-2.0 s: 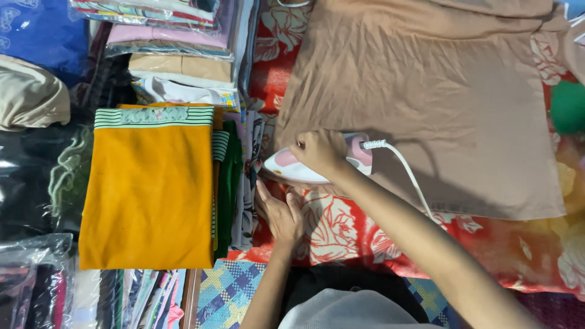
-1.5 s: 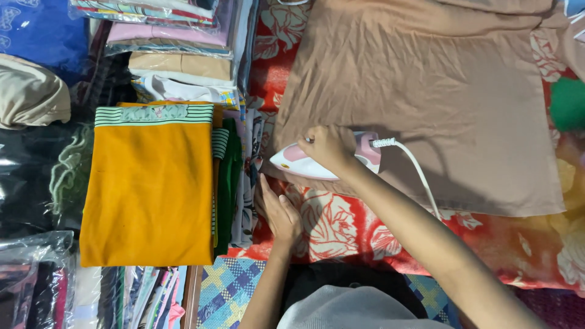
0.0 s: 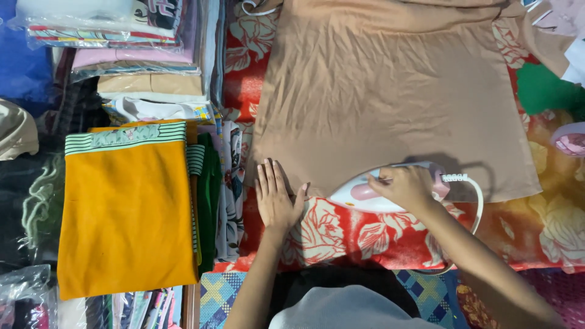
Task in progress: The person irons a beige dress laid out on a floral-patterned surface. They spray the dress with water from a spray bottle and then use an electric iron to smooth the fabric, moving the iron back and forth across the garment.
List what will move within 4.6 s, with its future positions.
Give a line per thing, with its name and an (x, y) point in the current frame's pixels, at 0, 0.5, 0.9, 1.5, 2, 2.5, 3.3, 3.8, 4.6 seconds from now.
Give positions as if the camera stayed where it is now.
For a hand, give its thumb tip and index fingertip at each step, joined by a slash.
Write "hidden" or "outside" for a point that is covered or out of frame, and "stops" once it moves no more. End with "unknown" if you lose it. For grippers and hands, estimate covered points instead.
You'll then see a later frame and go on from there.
pink and white electric iron: (390, 188) (377, 153) (328, 143) (304, 141) (297, 134) (310, 138) (308, 152) (298, 158) (310, 148)
left hand: (308, 189)/(275, 163) (309, 188)/(268, 166) (309, 188)/(267, 168) (308, 189)/(266, 169) (308, 187)/(266, 167) (307, 189)/(266, 168) (279, 191)/(250, 181) stops
right hand: (371, 174)/(386, 180) (361, 127)/(373, 132) (302, 120)/(322, 128) (268, 122)/(290, 125) (263, 115)/(286, 120) (277, 121)/(304, 126) (273, 138)/(295, 142) (264, 150)/(282, 148) (280, 131)/(299, 135)

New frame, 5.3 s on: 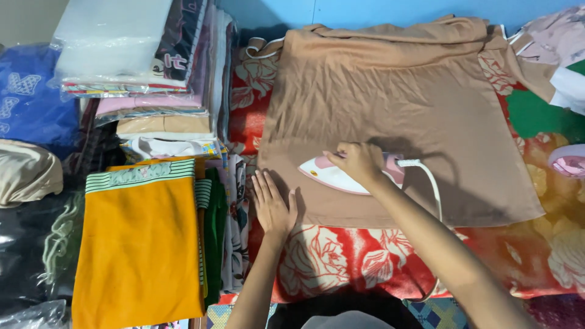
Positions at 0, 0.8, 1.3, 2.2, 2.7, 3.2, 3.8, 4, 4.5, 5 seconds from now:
pink and white electric iron: (353, 172) (379, 176) (353, 157) (308, 147) (325, 144) (405, 159) (434, 168) (410, 162) (367, 153) (350, 144)
right hand: (328, 155)/(343, 156) (364, 160)/(374, 164) (336, 138)/(346, 143) (279, 133)/(296, 137) (297, 129)/(315, 135) (387, 137)/(400, 141) (417, 145)/(433, 154) (394, 141)/(408, 149) (347, 134)/(363, 140) (325, 123)/(347, 132)

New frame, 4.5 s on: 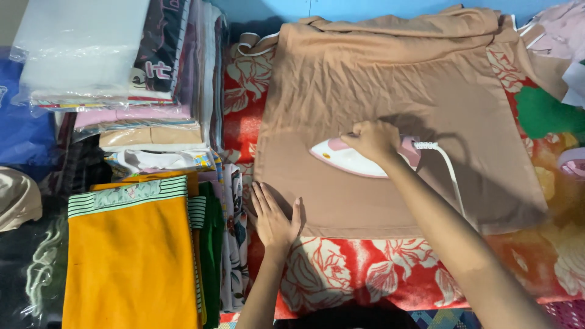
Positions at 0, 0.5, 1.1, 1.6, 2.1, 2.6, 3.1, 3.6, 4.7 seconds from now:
pink and white electric iron: (366, 155) (347, 148) (318, 147) (306, 145) (331, 146) (423, 160) (456, 195) (393, 162) (509, 204)
left hand: (299, 203)/(262, 186) (299, 203)/(262, 185) (299, 202)/(262, 184) (300, 201)/(262, 183) (298, 202)/(262, 185) (296, 201)/(261, 186) (295, 199)/(262, 184) (298, 201)/(266, 184) (413, 194)/(386, 165)
right hand: (345, 136)/(361, 141) (321, 126)/(344, 135) (287, 129)/(307, 134) (274, 127)/(293, 134) (301, 130)/(320, 136) (404, 132)/(418, 136) (438, 179)/(451, 181) (370, 145)/(382, 146) (492, 176)/(502, 177)

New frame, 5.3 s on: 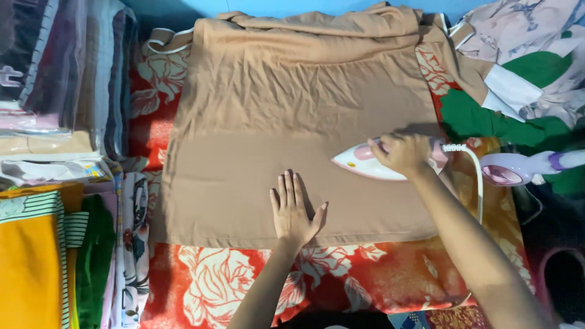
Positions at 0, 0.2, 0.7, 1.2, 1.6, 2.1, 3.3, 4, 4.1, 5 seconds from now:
pink and white electric iron: (391, 159) (372, 147) (364, 142) (355, 149) (339, 143) (315, 145) (379, 152) (319, 154) (293, 156) (428, 189)
left hand: (326, 208)/(296, 176) (326, 209)/(294, 177) (318, 209)/(282, 181) (280, 211)/(236, 191) (279, 207)/(235, 189) (279, 207)/(235, 188) (278, 207)/(235, 188) (279, 206)/(236, 188) (278, 207)/(236, 189) (273, 207)/(233, 190)
right hand: (375, 142)/(387, 144) (357, 132)/(368, 136) (348, 122)/(362, 130) (335, 145)/(349, 143) (319, 132)/(335, 134) (290, 136)/(304, 136) (362, 129)/(378, 133) (291, 140)/(305, 141) (261, 144)/(277, 145) (428, 155)/(455, 147)

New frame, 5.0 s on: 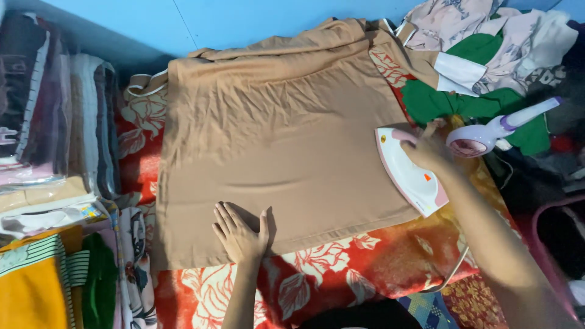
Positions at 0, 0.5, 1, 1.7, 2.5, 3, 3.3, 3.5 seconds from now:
pink and white electric iron: (412, 170) (397, 118) (396, 114) (396, 165) (383, 119) (456, 205) (485, 218) (497, 215)
beige dress: (279, 144) (279, 144) (279, 144) (279, 144) (279, 144) (279, 144) (279, 144) (290, 152)
left hand: (267, 214)/(226, 204) (267, 212)/(226, 203) (268, 212)/(228, 201) (269, 213)/(228, 203) (269, 215)/(228, 207) (212, 223)/(173, 224) (187, 230)/(151, 232) (174, 233)/(157, 241)
right hand: (406, 138)/(430, 127) (394, 91)/(402, 85) (394, 88)/(401, 82) (388, 135)/(394, 129) (378, 93)/(386, 88) (453, 175)/(464, 166) (486, 188)/(500, 176) (438, 180)/(448, 163)

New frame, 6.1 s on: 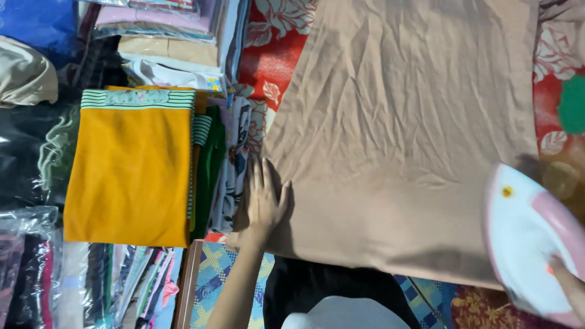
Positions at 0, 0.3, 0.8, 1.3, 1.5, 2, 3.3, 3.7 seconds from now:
pink and white electric iron: (539, 245) (350, 190) (316, 163) (307, 174) (312, 162) (314, 176) (320, 143) (312, 146)
left hand: (289, 185)/(264, 162) (293, 197)/(275, 168) (286, 202)/(264, 176) (279, 202)/(258, 177) (278, 204)/(259, 177) (274, 203)/(261, 176) (299, 190)/(275, 159) (284, 192)/(263, 163)
right hand: (550, 264)/(550, 259) (352, 194)/(355, 168) (297, 144)/(302, 132) (279, 171)/(278, 155) (288, 146)/(291, 132) (290, 173)/(293, 158) (299, 120)/(304, 110) (288, 126)/(291, 116)

